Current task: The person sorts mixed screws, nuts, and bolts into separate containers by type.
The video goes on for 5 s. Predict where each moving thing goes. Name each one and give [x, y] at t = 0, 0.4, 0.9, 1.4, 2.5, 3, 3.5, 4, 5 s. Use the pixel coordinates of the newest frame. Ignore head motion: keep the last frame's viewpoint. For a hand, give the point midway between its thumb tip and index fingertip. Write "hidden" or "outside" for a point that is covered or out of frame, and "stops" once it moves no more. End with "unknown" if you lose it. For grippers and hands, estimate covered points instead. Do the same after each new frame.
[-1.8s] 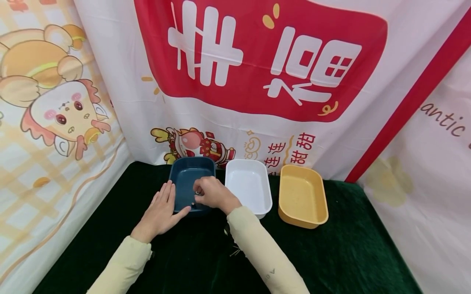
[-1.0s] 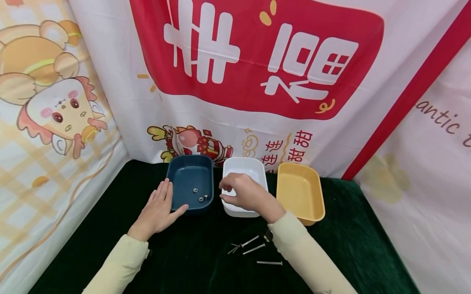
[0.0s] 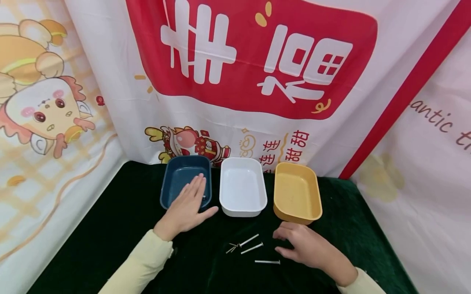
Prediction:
long silver bolt: [267, 262] [267, 262] [267, 262] [267, 262] [267, 260] [268, 260] [268, 250] [271, 233] [264, 198]
left hand: [208, 192] [226, 193] [232, 191] [232, 193] unknown
right hand: [271, 245] [271, 259] [270, 264] [271, 264] [270, 263] [270, 262] [271, 252] [271, 236] [263, 201]

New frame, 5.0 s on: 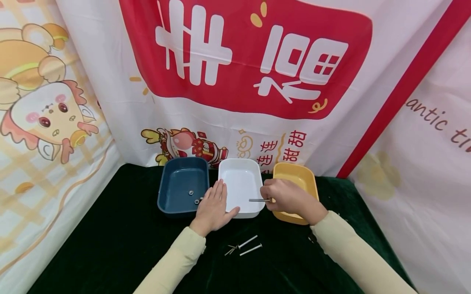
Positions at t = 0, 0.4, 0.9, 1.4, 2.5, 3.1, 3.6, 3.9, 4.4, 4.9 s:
long silver bolt: [261, 200] [256, 193] [249, 189] [243, 187] [236, 208] stops
right hand: [261, 202] [257, 196] [249, 192] [243, 189] [248, 195] [254, 221] [256, 237] [254, 244] [254, 250] [255, 253]

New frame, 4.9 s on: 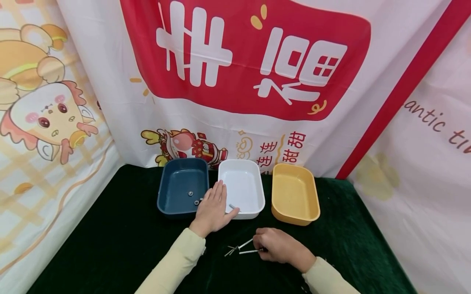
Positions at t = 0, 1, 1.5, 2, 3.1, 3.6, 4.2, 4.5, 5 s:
long silver bolt: [251, 252] [256, 250] [260, 241] [263, 223] [255, 190] [248, 184] [242, 185] stops
right hand: [254, 253] [260, 251] [263, 241] [265, 224] [256, 193] [250, 188] [243, 188] [243, 185] [248, 195]

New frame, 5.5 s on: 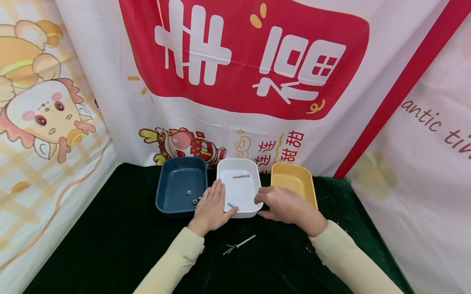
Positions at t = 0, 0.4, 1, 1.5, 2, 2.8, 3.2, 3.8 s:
long silver bolt: [246, 241] [246, 241] [246, 241] [246, 241] [247, 242] [254, 244] [256, 240] [258, 220]
right hand: [253, 210] [253, 224] [249, 236] [248, 240] [248, 240] [256, 241] [259, 238] [260, 218]

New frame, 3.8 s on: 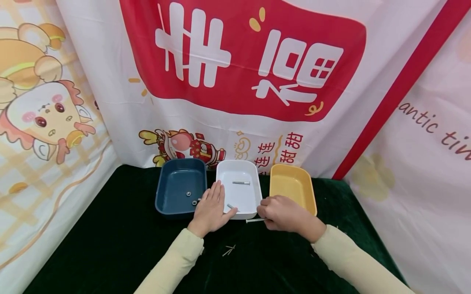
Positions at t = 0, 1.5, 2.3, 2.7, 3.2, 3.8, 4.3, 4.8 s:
long silver bolt: [257, 220] [246, 187] [239, 190] [242, 195] stops
right hand: [259, 219] [247, 189] [240, 193] [239, 185] [253, 187] [284, 191] [298, 198] [299, 201]

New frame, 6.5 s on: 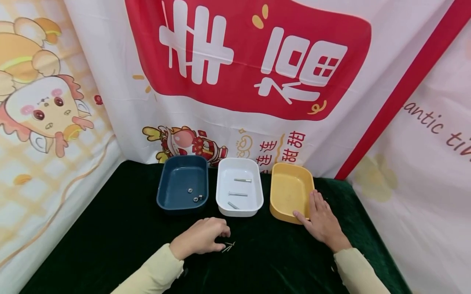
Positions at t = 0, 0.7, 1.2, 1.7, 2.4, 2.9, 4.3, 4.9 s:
small thin screw: [228, 243] [230, 243] [231, 243] [231, 242] [245, 233] [265, 220] [285, 197] hidden
left hand: [223, 242] [224, 245] [225, 246] [225, 243] [239, 233] [259, 221] [282, 198] [267, 200]

